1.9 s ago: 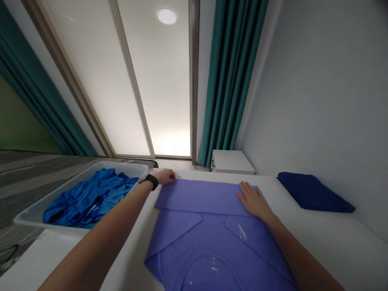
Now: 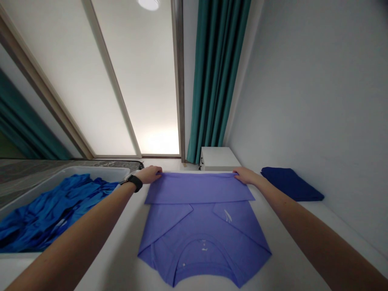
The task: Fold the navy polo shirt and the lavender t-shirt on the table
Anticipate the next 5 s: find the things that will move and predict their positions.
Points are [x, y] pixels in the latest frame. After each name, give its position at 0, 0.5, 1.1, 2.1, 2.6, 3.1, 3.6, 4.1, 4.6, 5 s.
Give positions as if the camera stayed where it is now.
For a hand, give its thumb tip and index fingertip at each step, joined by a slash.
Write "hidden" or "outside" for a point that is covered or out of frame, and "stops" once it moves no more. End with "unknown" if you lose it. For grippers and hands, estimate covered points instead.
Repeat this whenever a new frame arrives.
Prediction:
lavender t-shirt: [203, 221] [203, 216] [204, 231] [204, 236] [204, 241] [204, 248] [203, 242] [200, 229] stops
left hand: [160, 175]/[161, 176] [156, 173]/[155, 174] [131, 255]/[137, 250] [136, 263]/[139, 258] [134, 265]/[137, 257] [127, 282]/[132, 278] [143, 267]/[149, 260] [142, 253]/[145, 250] [152, 243]/[158, 222] [180, 239]/[182, 215]
right hand: [235, 176]/[233, 177] [245, 176]/[243, 176] [274, 239]/[266, 235] [278, 258]/[269, 251] [281, 263]/[273, 257] [290, 278]/[280, 273] [275, 260]/[267, 256] [266, 241]/[258, 239] [257, 234]/[246, 227] [219, 224]/[218, 205]

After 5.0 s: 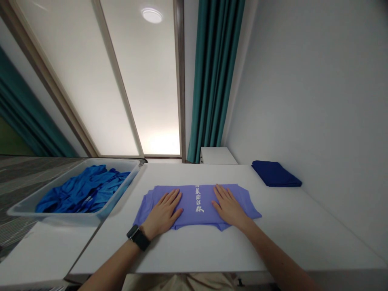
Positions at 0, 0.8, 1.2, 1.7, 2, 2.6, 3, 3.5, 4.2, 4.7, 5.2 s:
lavender t-shirt: [198, 205] [198, 205] [198, 205] [198, 205] [199, 205] [199, 208] [200, 186] [197, 180] [196, 182] [197, 187] [198, 198]
left hand: [182, 210]/[183, 193] [163, 211]/[161, 195] [147, 208]/[149, 196] [152, 197]/[153, 187] [163, 194]/[169, 184] [158, 197]/[160, 196] [165, 176]/[164, 176] [158, 186]/[164, 184] [155, 191]/[161, 188] [153, 197]/[160, 194] [148, 211]/[156, 206]
right hand: [213, 201]/[213, 188] [226, 201]/[228, 190] [227, 202]/[228, 190] [229, 199]/[227, 188] [230, 190]/[225, 183] [235, 194]/[234, 194] [232, 176]/[230, 175] [238, 185]/[232, 183] [239, 190]/[232, 185] [243, 195]/[234, 192] [251, 210]/[242, 206]

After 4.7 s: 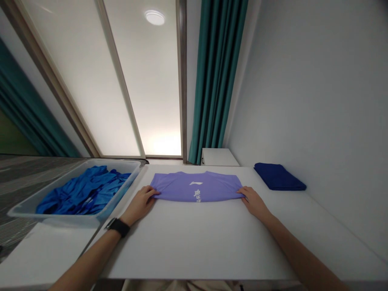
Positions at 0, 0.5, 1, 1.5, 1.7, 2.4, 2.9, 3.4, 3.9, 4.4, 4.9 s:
lavender t-shirt: [198, 188] [198, 199] [204, 202] [203, 202] [204, 202] [204, 204] [200, 204] [201, 203] [203, 203] stops
left hand: [153, 197]/[160, 194] [148, 211]/[156, 207] [152, 213]/[161, 209] [151, 215]/[160, 211] [152, 216]/[160, 211] [151, 225]/[157, 218] [146, 201]/[153, 195] [154, 187]/[158, 185] [154, 188]/[158, 186] [157, 193]/[161, 193] [156, 210]/[160, 205]
right hand: [244, 197]/[235, 193] [251, 212]/[242, 208] [258, 216]/[249, 212] [262, 215]/[250, 209] [254, 210]/[244, 204] [174, 209]/[168, 199] [174, 211]/[169, 201] [174, 210]/[169, 199] [170, 189]/[170, 191] [173, 183]/[172, 184] [177, 183]/[181, 183]

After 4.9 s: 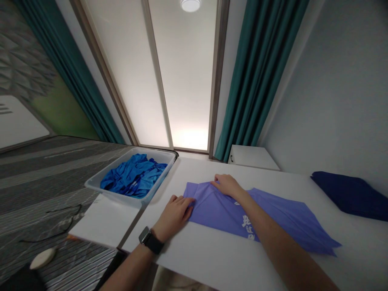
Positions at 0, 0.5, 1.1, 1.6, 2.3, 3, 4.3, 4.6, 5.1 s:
left hand: [192, 208]/[196, 203] [194, 210]/[195, 204] [212, 210]/[212, 192] [181, 187]/[183, 179] [189, 200]/[191, 186] [197, 207]/[202, 194] [194, 203]/[200, 193] [190, 198]/[194, 188] [192, 201]/[193, 191]
right hand: [211, 182]/[215, 182] [212, 182]/[210, 179] [212, 181]/[212, 176] [215, 177]/[212, 173] [195, 192]/[192, 181] [213, 182]/[210, 178] [214, 181]/[211, 180] [215, 181]/[212, 180] [194, 197]/[190, 186]

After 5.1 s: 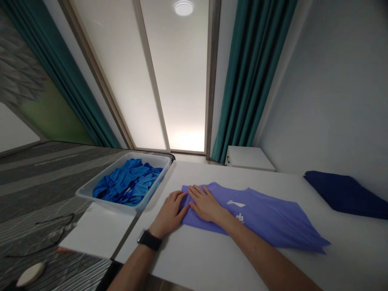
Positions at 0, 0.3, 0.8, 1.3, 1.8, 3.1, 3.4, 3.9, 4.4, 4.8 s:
lavender t-shirt: [246, 214] [246, 214] [246, 214] [246, 214] [246, 214] [232, 205] [229, 204] [225, 205] stops
left hand: [188, 206]/[189, 195] [188, 206]/[189, 196] [191, 205]/[194, 193] [210, 213]/[212, 195] [199, 205]/[201, 189] [257, 185]/[252, 188] [252, 184]/[248, 185] [251, 188]/[254, 185] [260, 186]/[260, 186] [267, 193]/[271, 195]
right hand: [189, 203]/[186, 191] [193, 197]/[191, 185] [234, 208]/[229, 194] [242, 208]/[238, 193] [267, 199]/[256, 190] [294, 231]/[289, 232] [295, 231]/[289, 233] [287, 228]/[290, 237] [289, 230]/[293, 237] [291, 229]/[294, 236]

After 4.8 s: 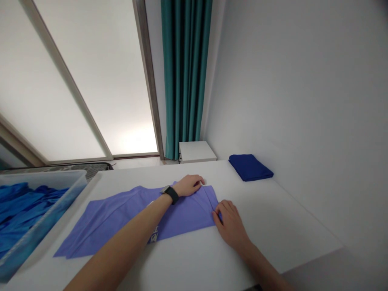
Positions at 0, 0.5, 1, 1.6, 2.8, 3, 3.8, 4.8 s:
lavender t-shirt: [150, 216] [150, 216] [150, 216] [150, 216] [162, 214] stops
left hand: [200, 185]/[204, 185] [200, 183]/[204, 181] [209, 213]/[207, 195] [165, 215]/[167, 195] [112, 200]/[112, 202] [111, 200]/[113, 202] [108, 200]/[114, 198] [110, 201]/[115, 198]
right hand: [215, 211]/[217, 217] [219, 211]/[213, 210] [220, 208]/[214, 207] [210, 204]/[206, 200] [205, 186]/[203, 179] [202, 185]/[199, 178] [203, 182]/[197, 180] [204, 185]/[198, 182]

